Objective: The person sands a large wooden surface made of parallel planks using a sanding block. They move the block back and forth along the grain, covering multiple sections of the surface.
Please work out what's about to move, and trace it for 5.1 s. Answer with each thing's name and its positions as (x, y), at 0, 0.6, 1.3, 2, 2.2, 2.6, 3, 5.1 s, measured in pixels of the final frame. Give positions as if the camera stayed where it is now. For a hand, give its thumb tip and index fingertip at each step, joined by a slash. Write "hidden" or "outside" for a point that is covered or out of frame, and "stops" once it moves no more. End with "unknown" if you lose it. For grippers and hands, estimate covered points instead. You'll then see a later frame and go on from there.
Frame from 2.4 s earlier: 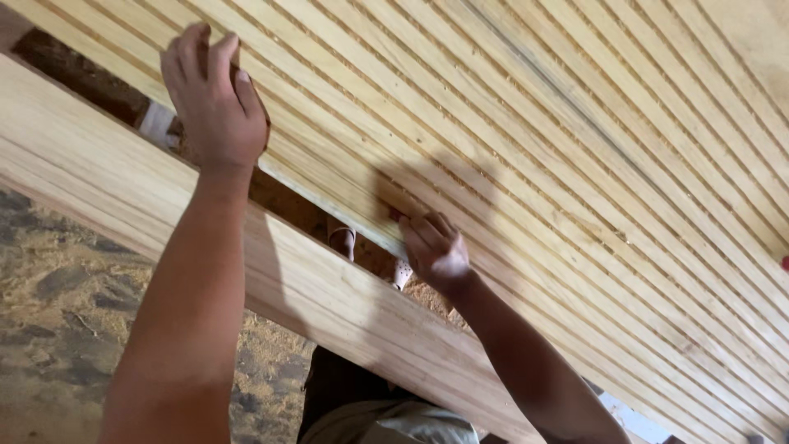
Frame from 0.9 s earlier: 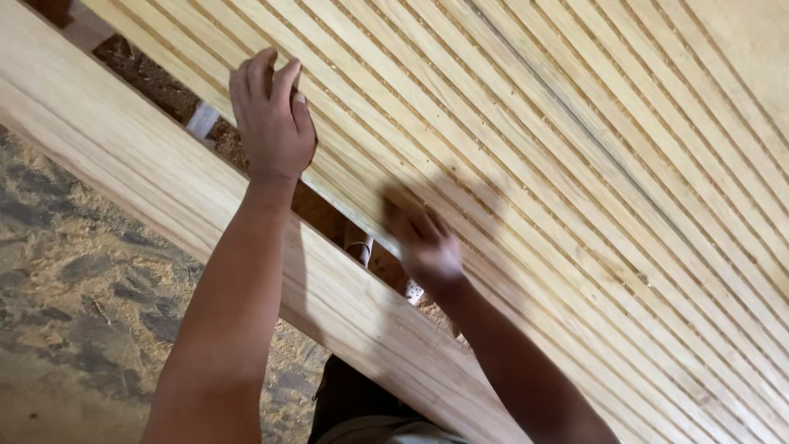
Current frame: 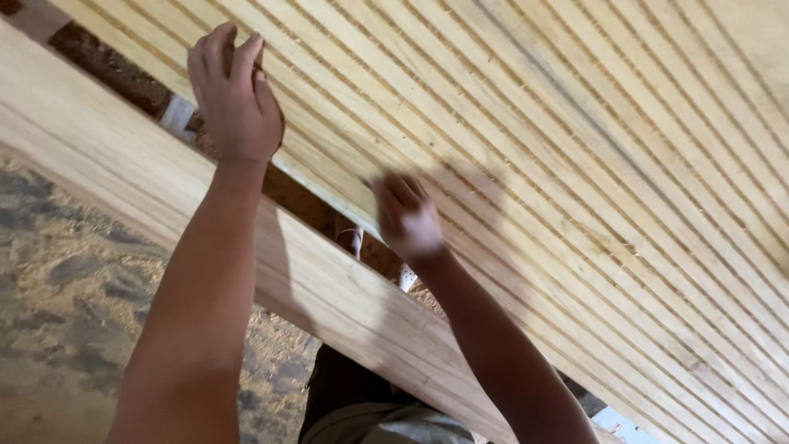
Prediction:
folded reddish-brown sandpaper: (372, 185) (422, 218) (474, 253) (426, 208) (380, 176) (403, 198) (431, 227) (343, 158)
left hand: (255, 72)/(261, 44) (258, 62)/(269, 32) (264, 67)/(273, 42) (283, 80)/(289, 49) (281, 77)/(288, 50) (282, 77)/(285, 47) (268, 82)/(264, 51) (269, 81)/(242, 47)
right hand: (383, 198)/(380, 187) (431, 218)/(423, 214) (477, 263)/(475, 258) (436, 202)/(426, 195) (390, 188)/(383, 173) (405, 202)/(395, 182) (434, 236)/(426, 222) (357, 171)/(349, 163)

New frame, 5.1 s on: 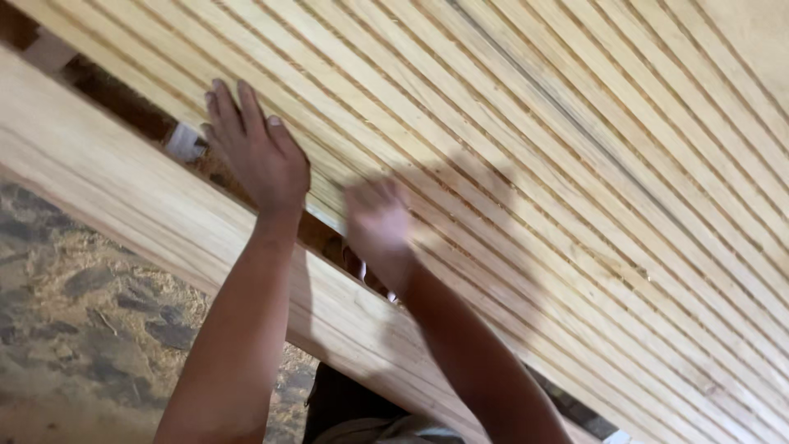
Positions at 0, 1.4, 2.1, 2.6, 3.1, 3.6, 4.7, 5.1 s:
folded reddish-brown sandpaper: (345, 189) (373, 205) (449, 262) (485, 265) (416, 209) (432, 231) (464, 250) (459, 248)
left hand: (270, 108)/(242, 73) (266, 121)/(263, 92) (272, 110)/(262, 86) (253, 97)/(242, 68) (265, 102)/(249, 73) (264, 102)/(249, 74) (264, 118)/(250, 89) (268, 112)/(257, 84)
right hand: (360, 202)/(351, 193) (377, 197)/(371, 202) (458, 266)/(454, 260) (493, 264)/(490, 262) (429, 211)/(418, 214) (434, 232)/(430, 234) (480, 259)/(470, 256) (468, 247)/(463, 250)

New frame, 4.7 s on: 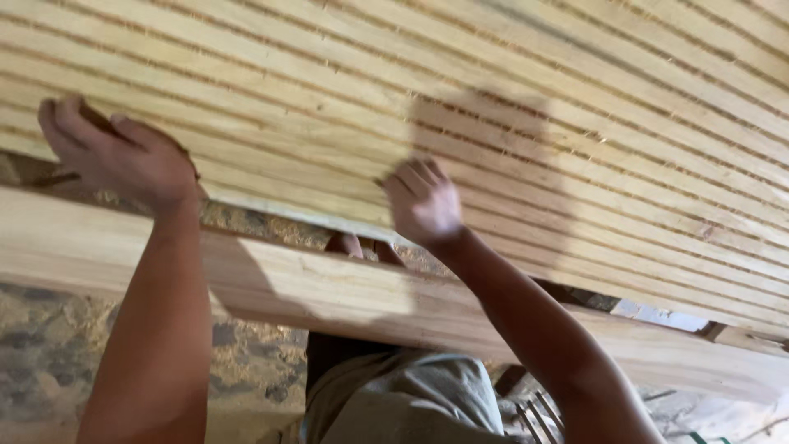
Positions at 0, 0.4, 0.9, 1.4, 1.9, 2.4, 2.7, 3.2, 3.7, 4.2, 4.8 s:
folded reddish-brown sandpaper: (383, 184) (375, 183) (338, 168) (322, 156) (289, 146) (269, 142) (299, 156) (268, 149) (241, 136) (176, 114) hidden
left hand: (106, 127)/(76, 101) (107, 119)/(81, 92) (103, 113)/(68, 87) (114, 115)/(79, 88) (118, 114)/(81, 89) (128, 115)/(94, 95) (125, 113)/(89, 92) (127, 121)/(95, 96) (124, 124)/(99, 98) (124, 123)/(96, 99) (116, 125)/(86, 92)
right hand: (403, 187)/(392, 187) (384, 179)/(381, 183) (350, 164)/(351, 174) (337, 157)/(339, 169) (309, 158)/(311, 161) (284, 147)/(271, 146) (287, 147)/(287, 153) (267, 146)/(261, 150) (248, 140)/(237, 138) (208, 130)/(189, 123) (229, 129)/(239, 136)

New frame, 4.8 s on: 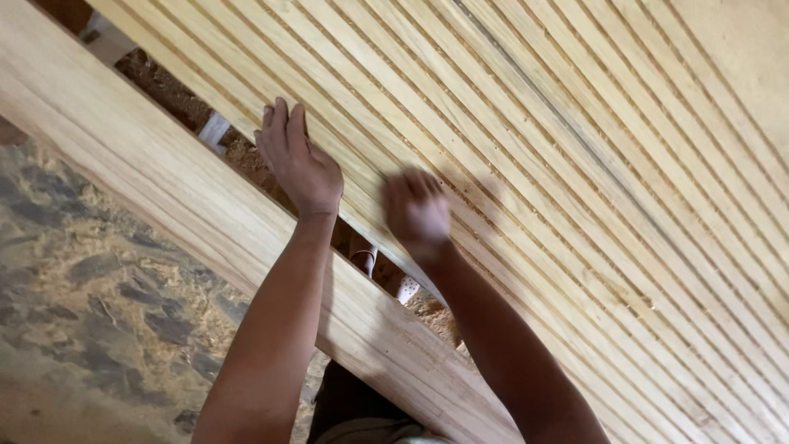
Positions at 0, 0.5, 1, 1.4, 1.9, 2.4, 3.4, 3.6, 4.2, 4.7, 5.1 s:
folded reddish-brown sandpaper: hidden hidden (418, 196) (450, 223) (458, 238) (468, 236) (496, 262) (502, 267) (444, 217) (437, 211) (461, 227)
left hand: (304, 132)/(298, 102) (302, 133)/(297, 102) (308, 121)/(299, 94) (301, 120)/(299, 95) (306, 117)/(303, 96) (308, 117)/(303, 93) (308, 111)/(302, 86) (308, 110)/(304, 87) (304, 113)/(301, 91) (312, 123)/(306, 98) (313, 123)/(308, 94)
right hand: (384, 170)/(386, 178) (390, 174)/(388, 179) (425, 203)/(422, 195) (454, 233)/(448, 225) (457, 240)/(455, 244) (473, 233)/(460, 233) (455, 210)/(454, 219) (497, 258)/(494, 264) (445, 216)/(447, 219) (435, 204)/(432, 206) (425, 190)/(422, 197)

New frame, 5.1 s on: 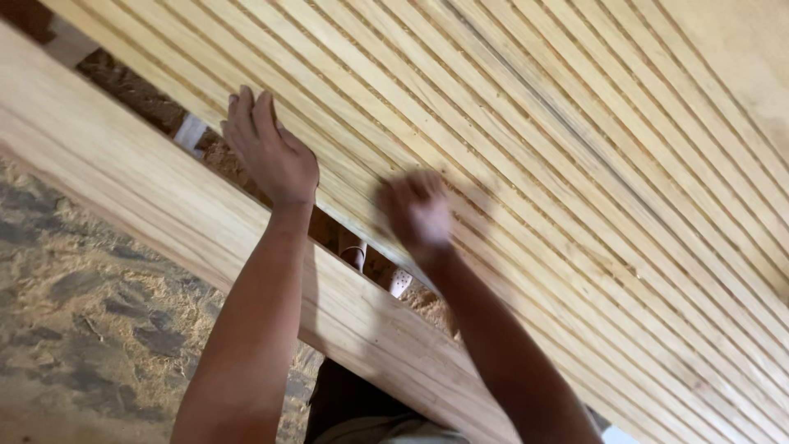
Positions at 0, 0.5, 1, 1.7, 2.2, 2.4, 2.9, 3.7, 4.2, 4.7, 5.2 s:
folded reddish-brown sandpaper: (428, 213) (455, 232) (473, 233) (503, 251) (497, 259) (490, 275) (452, 259) (475, 268) (472, 267) (468, 263) (462, 262)
left hand: (273, 116)/(266, 86) (279, 110)/(268, 90) (433, 219)/(433, 180) (494, 303)/(504, 259) (490, 291)/(496, 251) (456, 280)/(461, 233) (428, 212)/(405, 175) (423, 196)/(398, 168) (415, 196)/(397, 167) stops
right hand: (394, 179)/(393, 187) (474, 241)/(476, 233) (498, 249)/(496, 247) (529, 241)/(530, 238) (511, 236)/(514, 229) (502, 243)/(505, 235) (484, 259)/(482, 260) (497, 267)/(495, 273) (492, 265)/(487, 270) (484, 262)/(482, 265) (482, 261)/(475, 259)

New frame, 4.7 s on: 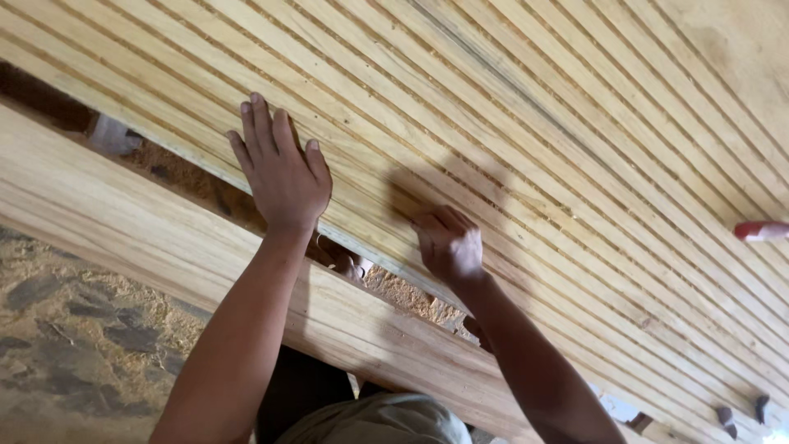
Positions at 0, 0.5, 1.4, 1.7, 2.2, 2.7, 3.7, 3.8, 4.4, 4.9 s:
folded reddish-brown sandpaper: (415, 222) (412, 222) (353, 202) (353, 202) (353, 202) (383, 234) (356, 231) (338, 224) (284, 190) (307, 195)
left hand: (310, 143)/(280, 110) (307, 142)/(278, 109) (301, 143)/(281, 113) (304, 153)/(283, 124) (359, 214)/(341, 184) (431, 264)/(448, 247) (417, 258)/(420, 260) (408, 253)/(409, 256) (356, 221)/(354, 224) (375, 226)/(367, 231)
right hand: (405, 208)/(406, 212) (407, 209)/(401, 209) (412, 201)/(428, 184) (466, 244)/(503, 230) (488, 287)/(519, 277) (494, 283)/(527, 283) (495, 279)/(525, 276) stops

